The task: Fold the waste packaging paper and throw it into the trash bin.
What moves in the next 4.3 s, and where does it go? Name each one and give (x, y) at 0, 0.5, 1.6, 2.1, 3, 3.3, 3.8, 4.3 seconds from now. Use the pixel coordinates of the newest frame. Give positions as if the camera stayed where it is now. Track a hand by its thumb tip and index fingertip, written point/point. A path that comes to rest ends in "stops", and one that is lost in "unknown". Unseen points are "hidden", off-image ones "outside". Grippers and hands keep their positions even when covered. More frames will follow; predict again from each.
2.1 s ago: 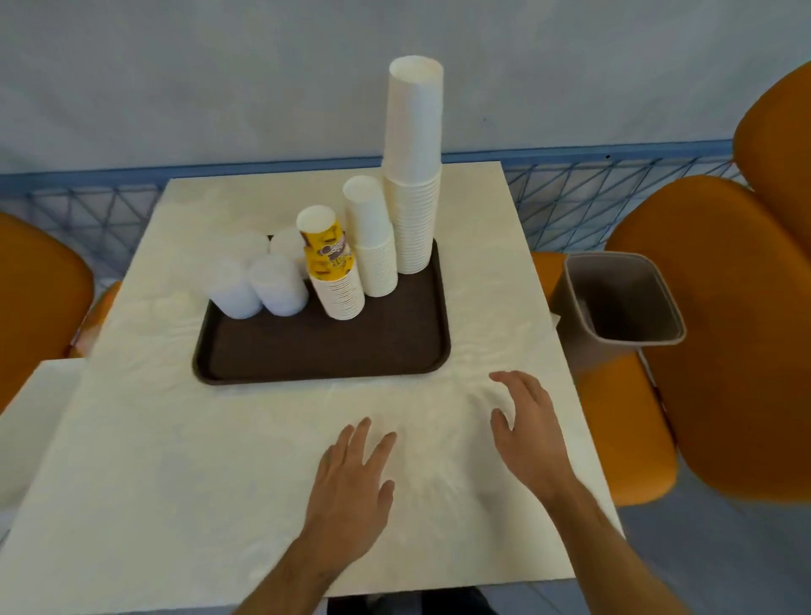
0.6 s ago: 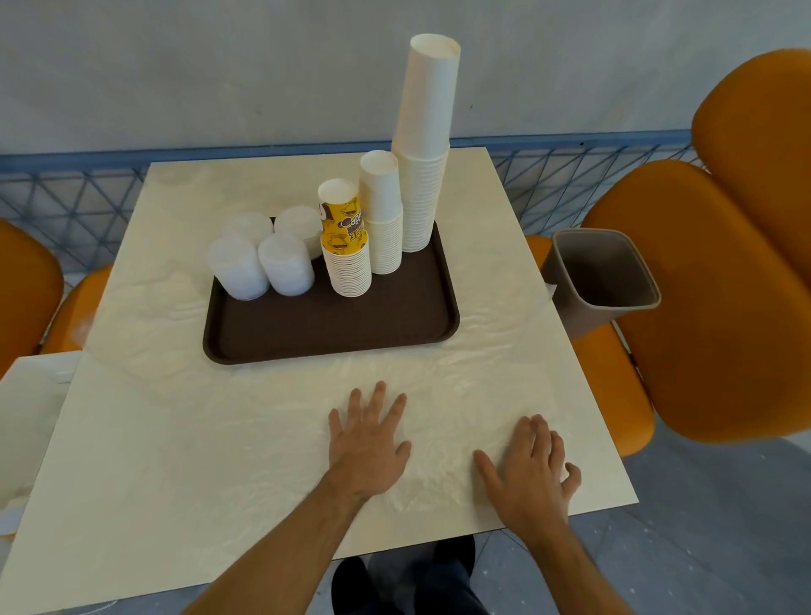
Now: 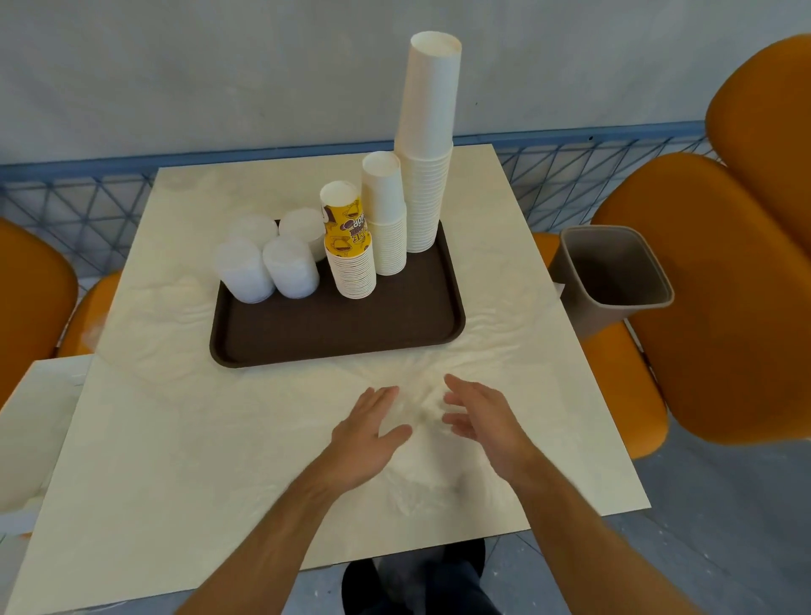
translucent packaging sheet: (437, 450) (489, 448) (494, 452) (490, 450) (460, 464) (441, 474) (457, 458) (457, 456)
left hand: (411, 420)/(398, 382) (450, 463)/(451, 412) (426, 462)/(423, 416) (368, 496)/(370, 437) (380, 469)/(375, 424) (431, 461)/(416, 423) (399, 465)/(385, 414) (404, 468)/(394, 416)
right hand: (445, 376)/(447, 388) (499, 412)/(497, 420) (556, 398)/(580, 374) (478, 448)/(498, 401) (350, 477)/(382, 418) (435, 449)/(431, 455) (486, 441)/(487, 444) (485, 444)/(487, 445)

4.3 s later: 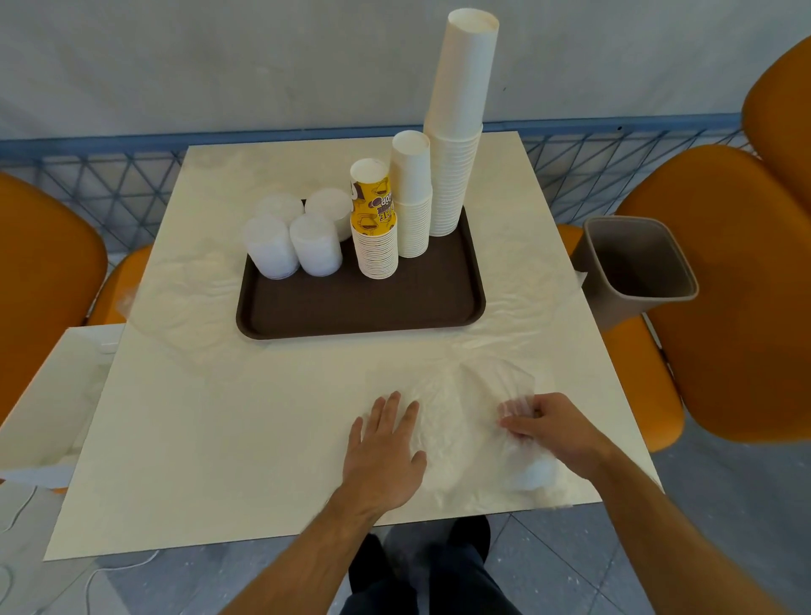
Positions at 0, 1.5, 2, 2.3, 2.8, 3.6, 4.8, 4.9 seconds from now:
translucent packaging sheet: (475, 431) (466, 428) (462, 427) (455, 435) (446, 439) (437, 443) (412, 429) (415, 428)
translucent packaging sheet: (185, 295) (185, 295) (187, 304) (181, 330) (243, 432) hidden hidden hidden
left hand: (422, 442)/(413, 392) (404, 439)/(396, 388) (262, 379)/(241, 346) (254, 380)/(237, 353) (336, 446)/(329, 417) (384, 450)/(383, 404) (347, 462)/(340, 403) (350, 464)/(342, 403)
right hand: (501, 423)/(504, 425) (447, 444)/(459, 392) (447, 443)/(460, 391) (435, 441)/(454, 390) (387, 424)/(409, 387) (465, 428)/(464, 423) (481, 352)/(478, 335) (481, 346)/(479, 331)

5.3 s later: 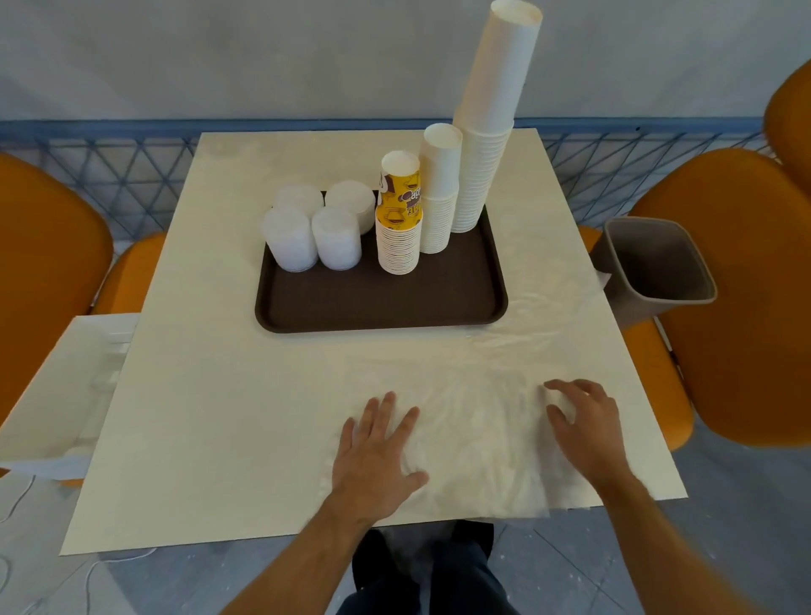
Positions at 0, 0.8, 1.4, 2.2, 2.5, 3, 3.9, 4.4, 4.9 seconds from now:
translucent packaging sheet: (463, 437) (472, 438) (451, 427) (450, 426) (448, 423) (446, 436) (430, 427) (434, 430) (433, 421)
translucent packaging sheet: (550, 294) (550, 294) (550, 294) (542, 317) (523, 377) (493, 384) hidden hidden hidden
left hand: (427, 465)/(414, 400) (400, 411)/(371, 400) (433, 444)/(425, 392) (442, 456)/(420, 384) (449, 451)/(413, 367) (398, 365)/(386, 361) (389, 378)/(381, 330) (389, 390)/(391, 363) (383, 405)/(371, 391)
right hand: (551, 410)/(546, 389) (548, 409)/(564, 392) (530, 356)/(520, 344) (529, 347)/(525, 347) (530, 374)/(527, 384) (405, 423)/(402, 424) (444, 433)/(448, 386) (441, 440)/(442, 393) (453, 425)/(460, 380)

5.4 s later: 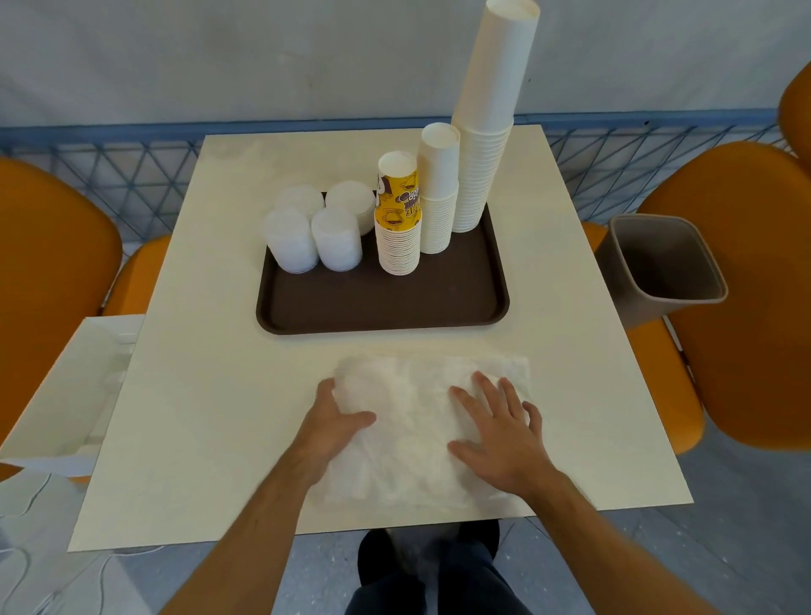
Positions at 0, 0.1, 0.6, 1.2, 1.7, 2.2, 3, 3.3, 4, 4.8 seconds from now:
translucent packaging sheet: (424, 429) (427, 429) (466, 424) (493, 421) (490, 421) (510, 426) (535, 382) (566, 390) (572, 344) (584, 314)
left hand: (378, 414)/(348, 378) (373, 423)/(344, 354) (437, 425)/(430, 358) (541, 430)/(523, 350) (465, 404)/(440, 395) (501, 410)/(492, 408) (530, 377)/(525, 370) (519, 367)/(537, 355) (561, 370)/(576, 305) (594, 359)/(561, 254)
right hand: (452, 436)/(458, 383) (452, 437)/(457, 382) (463, 435)/(463, 386) (508, 428)/(508, 382) (499, 426)/(495, 386) (513, 435)/(511, 393) (552, 384)/(535, 371) (586, 350)/(568, 342) (630, 297)/(586, 300) (593, 342)/(598, 286)

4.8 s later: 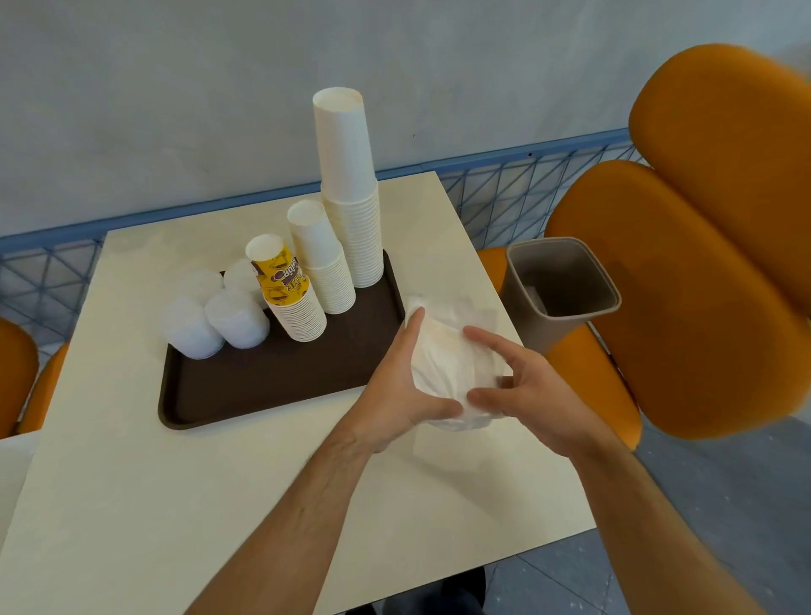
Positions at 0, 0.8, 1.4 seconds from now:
translucent packaging sheet: (452, 364) (565, 267) (539, 300)
left hand: (466, 408)/(424, 309) (489, 418)/(477, 344) (493, 415)/(479, 340)
right hand: (465, 390)/(463, 334) (584, 279)/(582, 243) (566, 300)/(557, 275)

